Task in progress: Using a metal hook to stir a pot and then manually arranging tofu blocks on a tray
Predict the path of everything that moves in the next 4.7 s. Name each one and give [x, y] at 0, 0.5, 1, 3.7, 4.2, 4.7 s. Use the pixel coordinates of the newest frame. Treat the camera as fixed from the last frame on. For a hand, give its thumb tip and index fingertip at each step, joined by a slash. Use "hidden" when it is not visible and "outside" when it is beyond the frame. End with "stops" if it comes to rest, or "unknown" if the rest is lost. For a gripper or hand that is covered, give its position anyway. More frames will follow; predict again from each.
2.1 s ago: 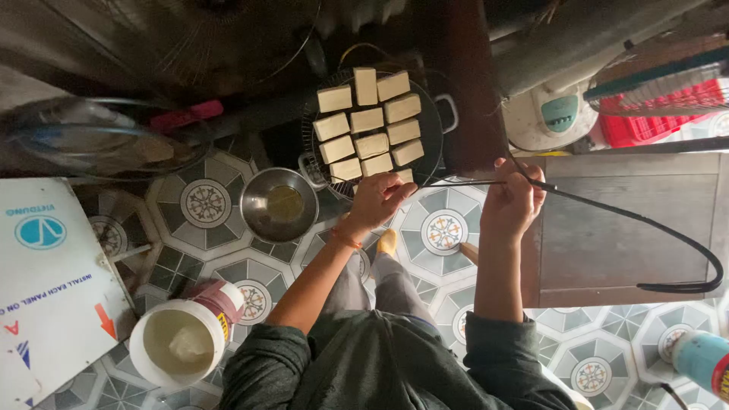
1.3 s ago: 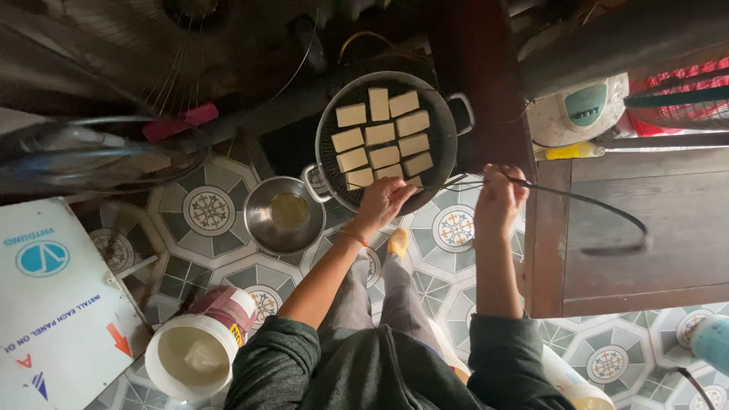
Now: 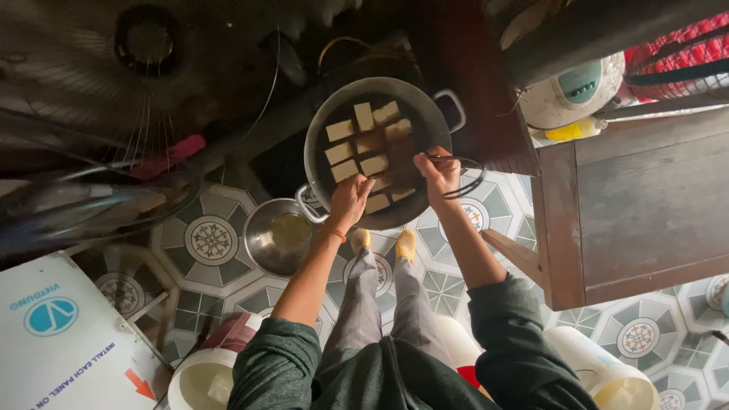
wire dipping rack loaded with tofu: [371, 156] [377, 164] [379, 170] hidden hidden hidden
round fan-guard rack with black hub and wire handle: [148, 41] [148, 41] [148, 41] hidden hidden outside
small red plastic scoop: [469, 376] [469, 376] [469, 376] [473, 386] [478, 379] [472, 391]
left hand: [375, 179]/[367, 183] [360, 178]/[353, 170] [293, 379]/[300, 380] unknown
right hand: [418, 155]/[422, 164] [414, 170]/[424, 154] [530, 338]/[526, 333] outside outside outside

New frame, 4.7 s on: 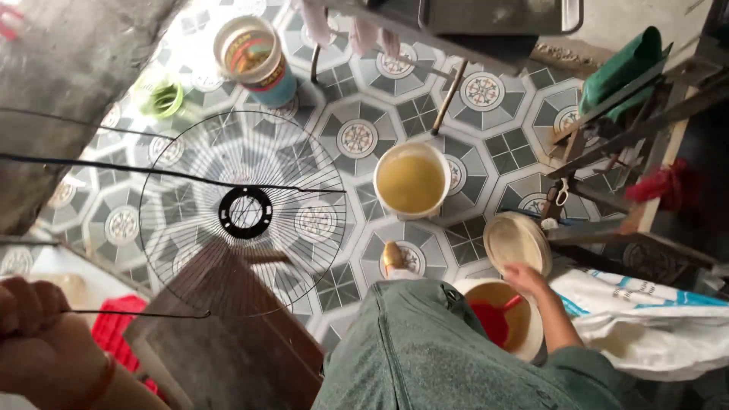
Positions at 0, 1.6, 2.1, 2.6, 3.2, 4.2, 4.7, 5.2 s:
round fan-guard rack with black hub and wire handle: [245, 212] outside outside outside stops
deep steel tray: [501, 14] outside outside stops
left hand: outside/[13, 333] outside unknown
right hand: [505, 275]/[505, 265] [506, 1]/[508, 13] outside outside outside outside outside outside

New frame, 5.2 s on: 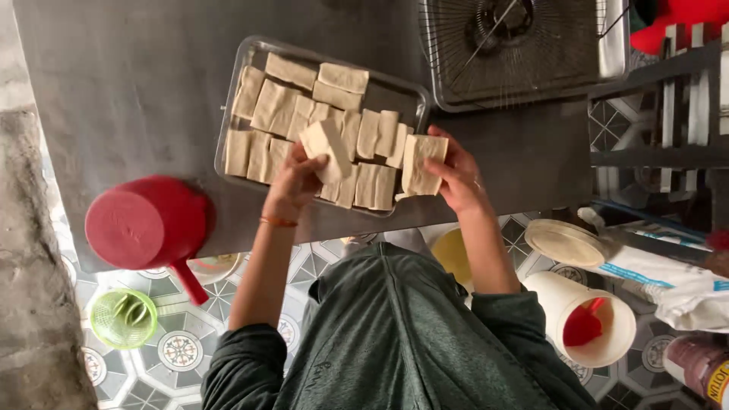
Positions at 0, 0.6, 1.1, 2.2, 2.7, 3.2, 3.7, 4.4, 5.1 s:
tofu block: [327, 150] [459, 141] [502, 95] [496, 79] stops
tofu block: [424, 165] [513, 160] [558, 105] [545, 91] [534, 76] [541, 66] [535, 65] stops
left hand: [331, 155]/[321, 129] [457, 139]/[453, 125] [503, 88]/[486, 73] [535, 111]/[527, 124] [500, 164]/[496, 159] [478, 168]/[479, 159] [469, 175]/[468, 164] [331, 176]/[334, 166] [257, 91]/[249, 58]
right hand: [422, 161]/[433, 129] [526, 148]/[511, 134] [570, 99]/[572, 79] [557, 86]/[568, 64] [545, 69]/[546, 50] [554, 61]/[555, 45] [524, 103]/[537, 99] [512, 153]/[511, 142] [297, 82]/[284, 57]

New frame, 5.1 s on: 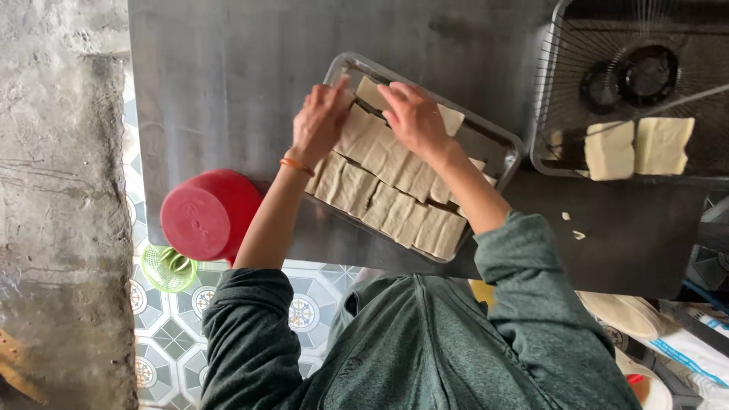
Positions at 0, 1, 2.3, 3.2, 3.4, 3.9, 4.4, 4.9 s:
tofu block: [334, 102] [350, 115] [628, 77] [624, 83] stops
tofu block: [378, 96] [416, 109] [658, 78] [673, 71] [673, 80] stops
tofu block: [353, 130] [353, 130] [353, 130] [353, 130] [353, 130] [353, 130] [343, 122] [291, 122]
left hand: [345, 111]/[345, 79] [347, 119]/[343, 82] [636, 67]/[616, 50] [583, 69]/[590, 40] [547, 70]/[541, 54] [333, 125]/[328, 115] [347, 120]/[334, 102] [293, 115]/[293, 108]
right hand: [388, 110]/[382, 85] [428, 109]/[424, 72] [683, 61]/[691, 40] [680, 75]/[714, 39] [687, 100]/[705, 73] [508, 173]/[495, 158] [418, 163]/[406, 150] [350, 168]/[345, 151]

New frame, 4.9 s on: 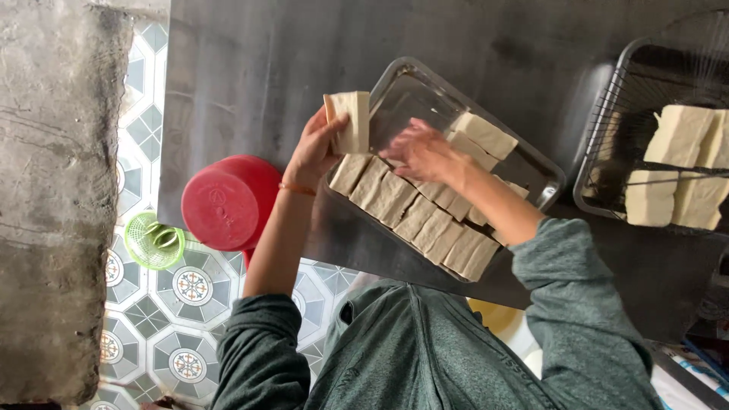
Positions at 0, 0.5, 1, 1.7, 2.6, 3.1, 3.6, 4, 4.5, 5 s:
tofu block: [347, 122] [332, 149] [357, 155] [568, 152] [660, 65] [691, 55] stops
tofu block: [396, 148] [399, 150] [437, 127] [651, 246] outside outside outside stops
tofu block: [349, 173] [349, 173] [349, 173] [349, 173] [349, 173] [349, 173] [349, 173] [349, 173] [357, 165] [353, 158]
left hand: [350, 114]/[349, 106] [331, 142]/[332, 138] [361, 145]/[361, 138] [579, 142]/[575, 137] [677, 60]/[665, 51] [707, 56]/[682, 35] [694, 57]/[695, 44] [621, 78]/[615, 54] [347, 159]/[338, 137] [359, 158]/[341, 130]
right hand: [391, 175]/[385, 157] [406, 160]/[394, 142] [438, 119]/[437, 95] [668, 232]/[651, 213] outside outside [724, 63]/outside outside [649, 191]/[655, 179] [415, 197]/[405, 186]

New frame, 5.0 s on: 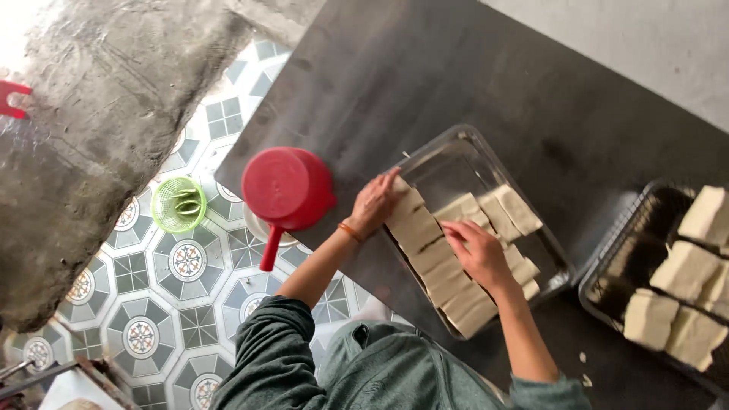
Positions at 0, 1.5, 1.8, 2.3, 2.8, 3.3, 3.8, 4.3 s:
tofu block: [400, 194] [585, 314] [648, 332] [663, 205] stops
tofu block: [411, 219] [411, 219] [411, 219] [411, 219] [407, 213] [399, 203] [373, 194] [359, 205]
tofu block: [421, 235] [421, 235] [421, 235] [421, 235] [421, 235] [421, 235] [409, 240] [399, 229]
left hand: [404, 196]/[399, 168] [578, 276]/[602, 295] [631, 299]/[640, 308] [492, 221]/[499, 215] [413, 205]/[409, 184] [397, 209]/[397, 181] [371, 194]/[377, 181] [357, 199]/[362, 195]
right hand: [448, 237]/[443, 225] [606, 326]/[626, 314] [627, 340]/[686, 317] [651, 204]/[686, 191] [676, 319]/[680, 309] [480, 262]/[478, 246] [391, 249]/[386, 227] [398, 225]/[393, 222]

